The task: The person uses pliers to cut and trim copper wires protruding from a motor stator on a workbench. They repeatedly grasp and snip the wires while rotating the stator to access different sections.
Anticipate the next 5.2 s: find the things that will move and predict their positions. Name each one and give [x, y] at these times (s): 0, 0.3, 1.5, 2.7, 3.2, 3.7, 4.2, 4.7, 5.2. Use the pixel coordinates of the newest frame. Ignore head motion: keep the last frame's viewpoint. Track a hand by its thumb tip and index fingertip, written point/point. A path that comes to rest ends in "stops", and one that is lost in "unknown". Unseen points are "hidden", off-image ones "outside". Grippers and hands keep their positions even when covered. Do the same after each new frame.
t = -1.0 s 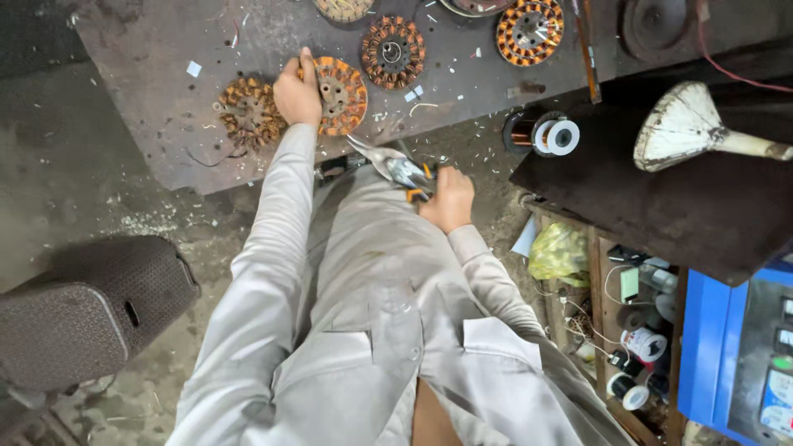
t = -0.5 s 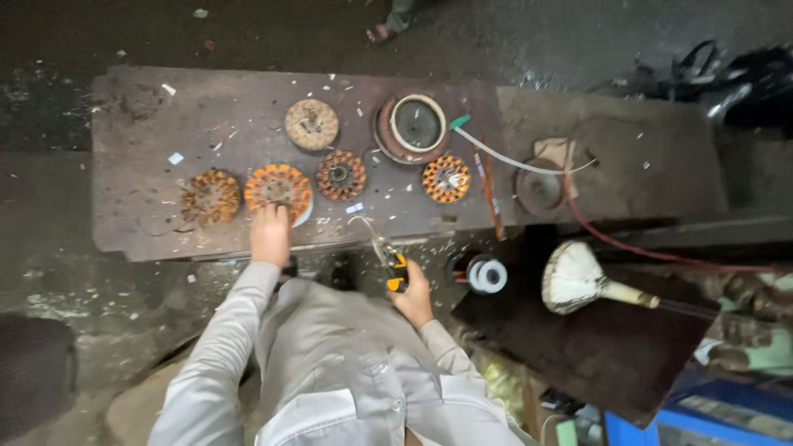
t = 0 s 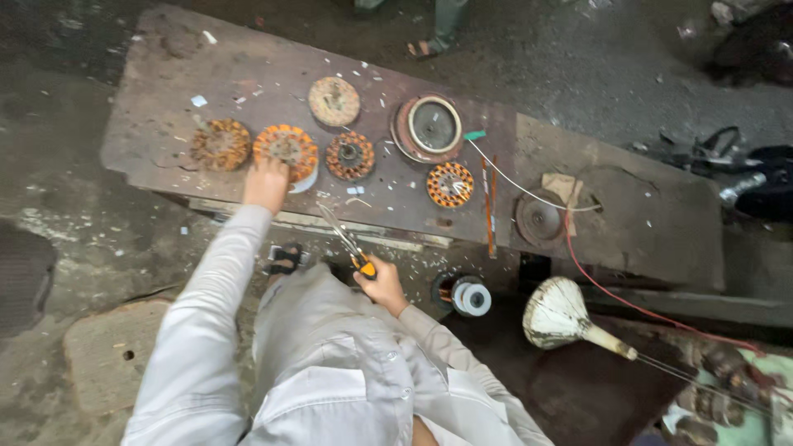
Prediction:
orange and black handled cutting pliers: [354, 251] [336, 257] [324, 265] [354, 257] [331, 266] [333, 237] [330, 248] [325, 264] [326, 266]
large stator with bright orange copper windings: [285, 152] [296, 171] [288, 180] [298, 181] [308, 177] [315, 157] [311, 176] stops
left hand: [280, 179]/[280, 173] [289, 198]/[290, 195] [290, 214]/[288, 208] [307, 209]/[305, 202] [302, 206]/[306, 194] [310, 192]/[309, 182] [331, 248]/[344, 252] [339, 263]/[344, 266] [336, 269]/[343, 272]
right hand: [355, 275]/[360, 260] [326, 283]/[333, 275] [319, 292]/[322, 287] [332, 287]/[335, 283] [321, 294]/[323, 287] [327, 268]/[327, 268] [320, 282]/[320, 284] [314, 294]/[317, 296] [314, 305]/[318, 299]

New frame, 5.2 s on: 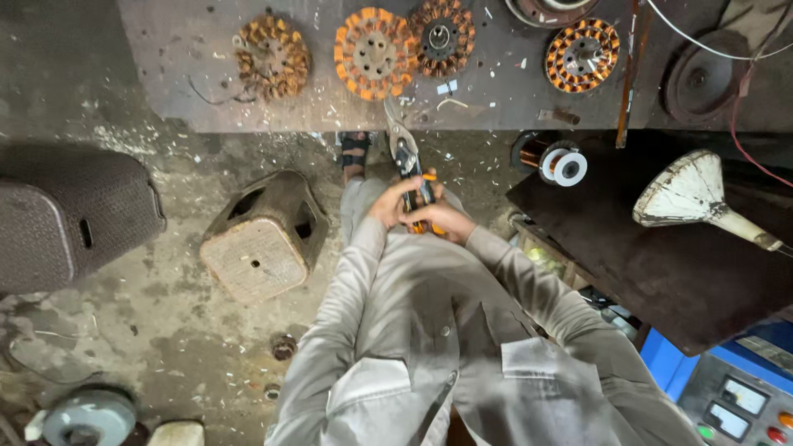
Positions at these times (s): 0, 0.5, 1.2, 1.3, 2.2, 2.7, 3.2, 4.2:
orange and black handled cutting pliers: [410, 170] [410, 160] [410, 160] [409, 162] [409, 163] [412, 162] [408, 161] [417, 151]
left hand: [423, 174]/[431, 173] [422, 164]/[429, 171] [422, 167]/[429, 172] [420, 168]/[428, 172] [422, 162]/[428, 168] [425, 166]/[424, 171] [416, 163]/[423, 167] [420, 152]/[430, 155]
right hand: [403, 217]/[406, 208] [404, 209]/[408, 201] [410, 210]/[410, 206] [411, 213]/[409, 206] [407, 211]/[406, 210] [405, 209]/[404, 208] [411, 210]/[404, 205] [411, 203]/[404, 201]

